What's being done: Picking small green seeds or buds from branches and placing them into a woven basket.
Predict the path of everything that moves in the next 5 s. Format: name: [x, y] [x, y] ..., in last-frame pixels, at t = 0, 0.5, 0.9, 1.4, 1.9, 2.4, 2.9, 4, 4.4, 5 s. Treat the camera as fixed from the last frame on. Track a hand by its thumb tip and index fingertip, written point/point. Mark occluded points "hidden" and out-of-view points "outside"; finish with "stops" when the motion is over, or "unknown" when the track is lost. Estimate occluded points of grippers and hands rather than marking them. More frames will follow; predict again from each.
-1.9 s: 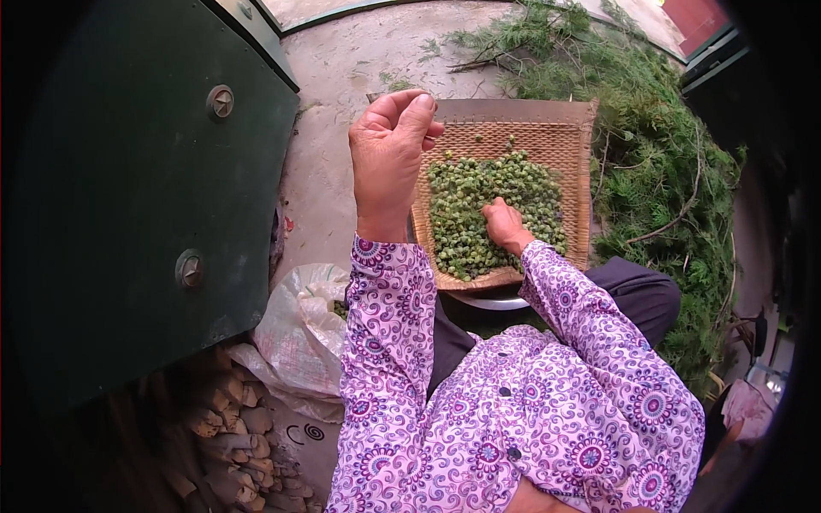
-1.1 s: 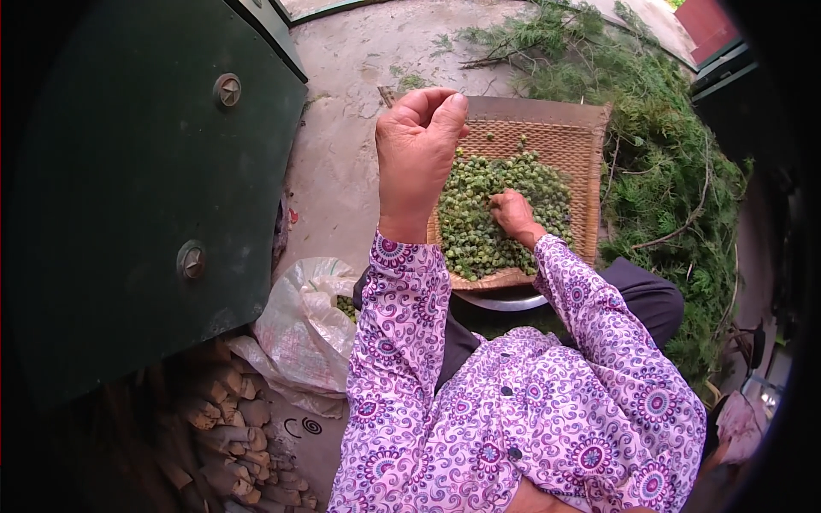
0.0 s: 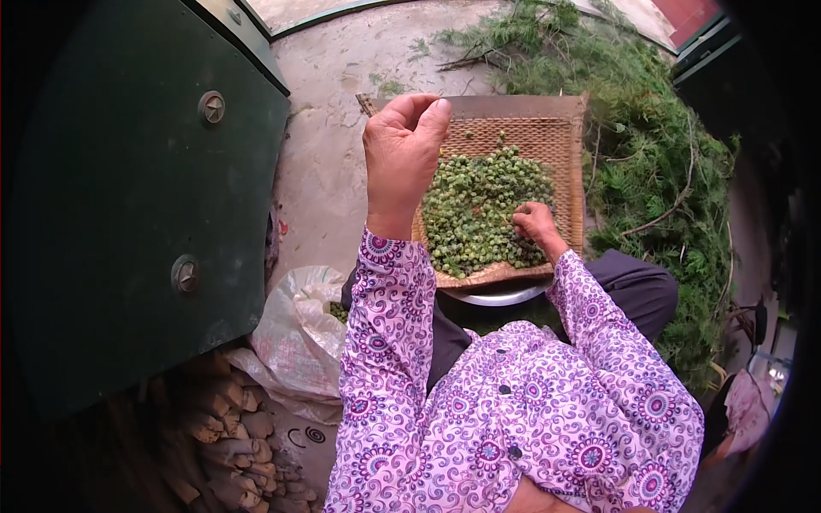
right hand: [512, 218]/[512, 217] [507, 214]/[507, 211] [497, 225]/[501, 220] [514, 278]/[514, 276] [522, 228]/[524, 222] [524, 213]/[549, 192] [459, 220]/[477, 182] [527, 201]/[527, 200] [515, 206]/[512, 197] [554, 196]/[553, 197]

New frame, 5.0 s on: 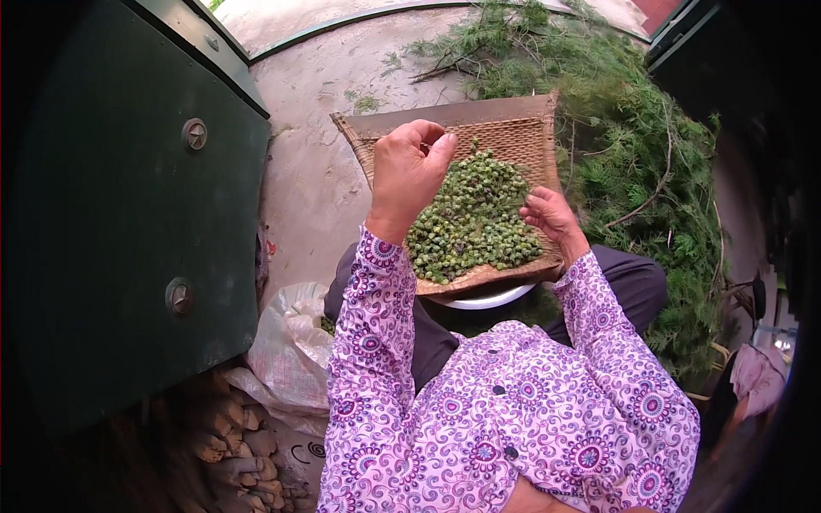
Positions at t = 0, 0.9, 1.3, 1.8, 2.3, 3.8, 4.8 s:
left hand: [450, 136]/[443, 133] [451, 135]/[446, 132] [423, 128]/[419, 125] unknown
right hand: [530, 195]/[529, 196] [499, 249]/[504, 245] [484, 227]/[484, 220] [487, 227]/[489, 228] [500, 227]/[504, 229] [496, 222]/[495, 221] [463, 271]/[461, 271]

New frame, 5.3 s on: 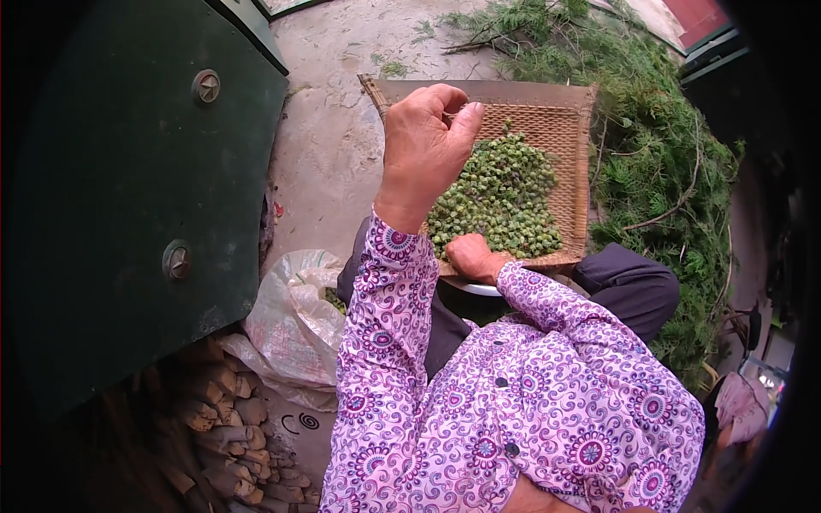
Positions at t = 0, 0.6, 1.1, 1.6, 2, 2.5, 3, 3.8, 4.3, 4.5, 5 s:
right hand: [455, 255]/[458, 256] [477, 235]/[478, 234] [515, 277]/[511, 271] [513, 243]/[512, 238] [531, 235]/[532, 238] [545, 219]/[560, 213] [509, 209]/[535, 198] [524, 209]/[526, 203] [504, 215]/[511, 214] [505, 211]/[507, 211] [507, 227]/[507, 228]

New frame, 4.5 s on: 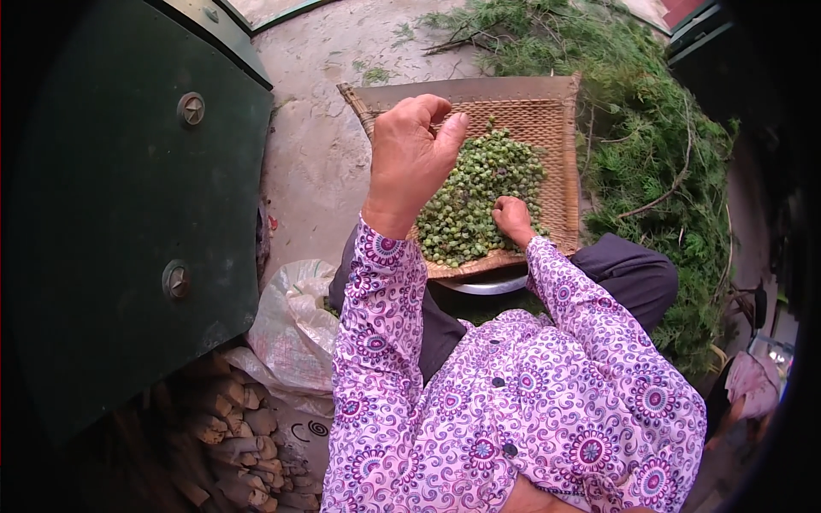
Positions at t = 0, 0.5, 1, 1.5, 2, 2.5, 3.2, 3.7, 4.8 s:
pile of small green seed cones: [478, 201] [478, 201] [478, 201] [478, 201] [478, 201] [478, 201] [478, 201] [478, 201] [421, 208]
right hand: [496, 209]/[498, 208] [498, 225]/[498, 226] [482, 230]/[485, 219] [502, 230]/[502, 233] [553, 236]/[552, 232] [597, 205]/[596, 199] [567, 134]/[570, 136] [579, 131]/[571, 137] [588, 131]/[594, 131]

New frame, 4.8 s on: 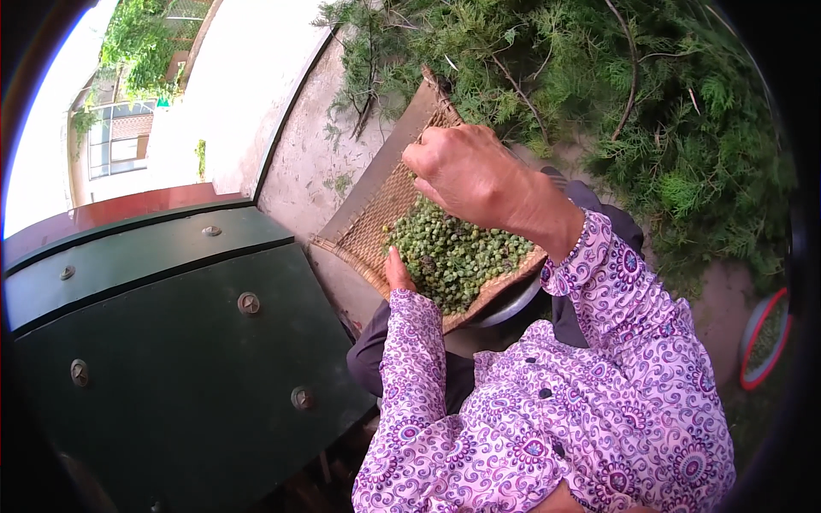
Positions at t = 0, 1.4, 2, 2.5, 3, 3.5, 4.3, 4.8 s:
left hand: [395, 247]/[409, 243] [462, 245]/[457, 240] [452, 235]/[449, 231] [472, 234]/[459, 224] [457, 234]/[452, 230] [420, 245]/[415, 240] [485, 288]/[478, 279] [482, 232]/[471, 225]
right hand: [428, 177]/[434, 169] [418, 163]/[427, 150] [414, 167]/[424, 153] [420, 165]/[428, 154] [419, 171]/[424, 160] [415, 183]/[417, 172] [420, 173]/[432, 169] [421, 168]/[428, 166]

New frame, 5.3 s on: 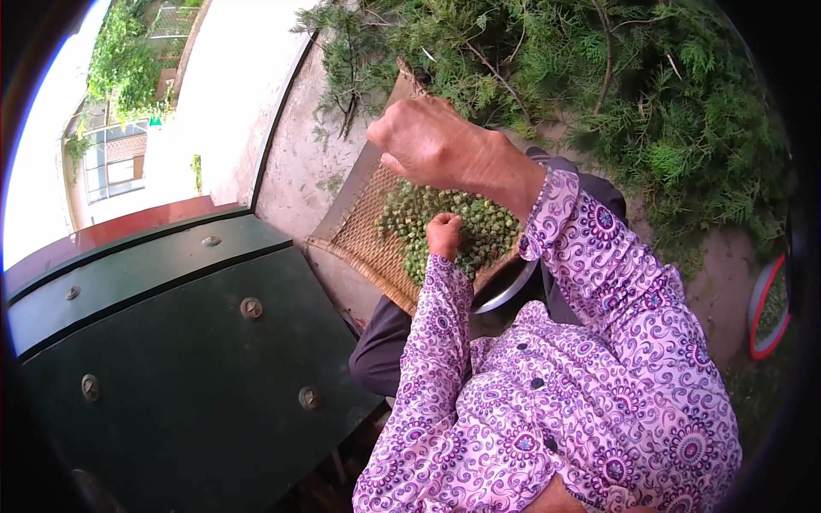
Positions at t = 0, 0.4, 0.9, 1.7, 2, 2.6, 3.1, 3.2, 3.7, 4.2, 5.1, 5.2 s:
left hand: [456, 218]/[456, 220] [417, 244]/[415, 242] [437, 260]/[431, 258] [422, 259]/[422, 259] [438, 250]/[436, 243] [426, 253]/[426, 252] [444, 253]/[441, 246] [445, 251]/[443, 246] [432, 256]/[431, 256] [440, 254]/[437, 249] [473, 279]/[471, 277] [498, 284]/[495, 274]

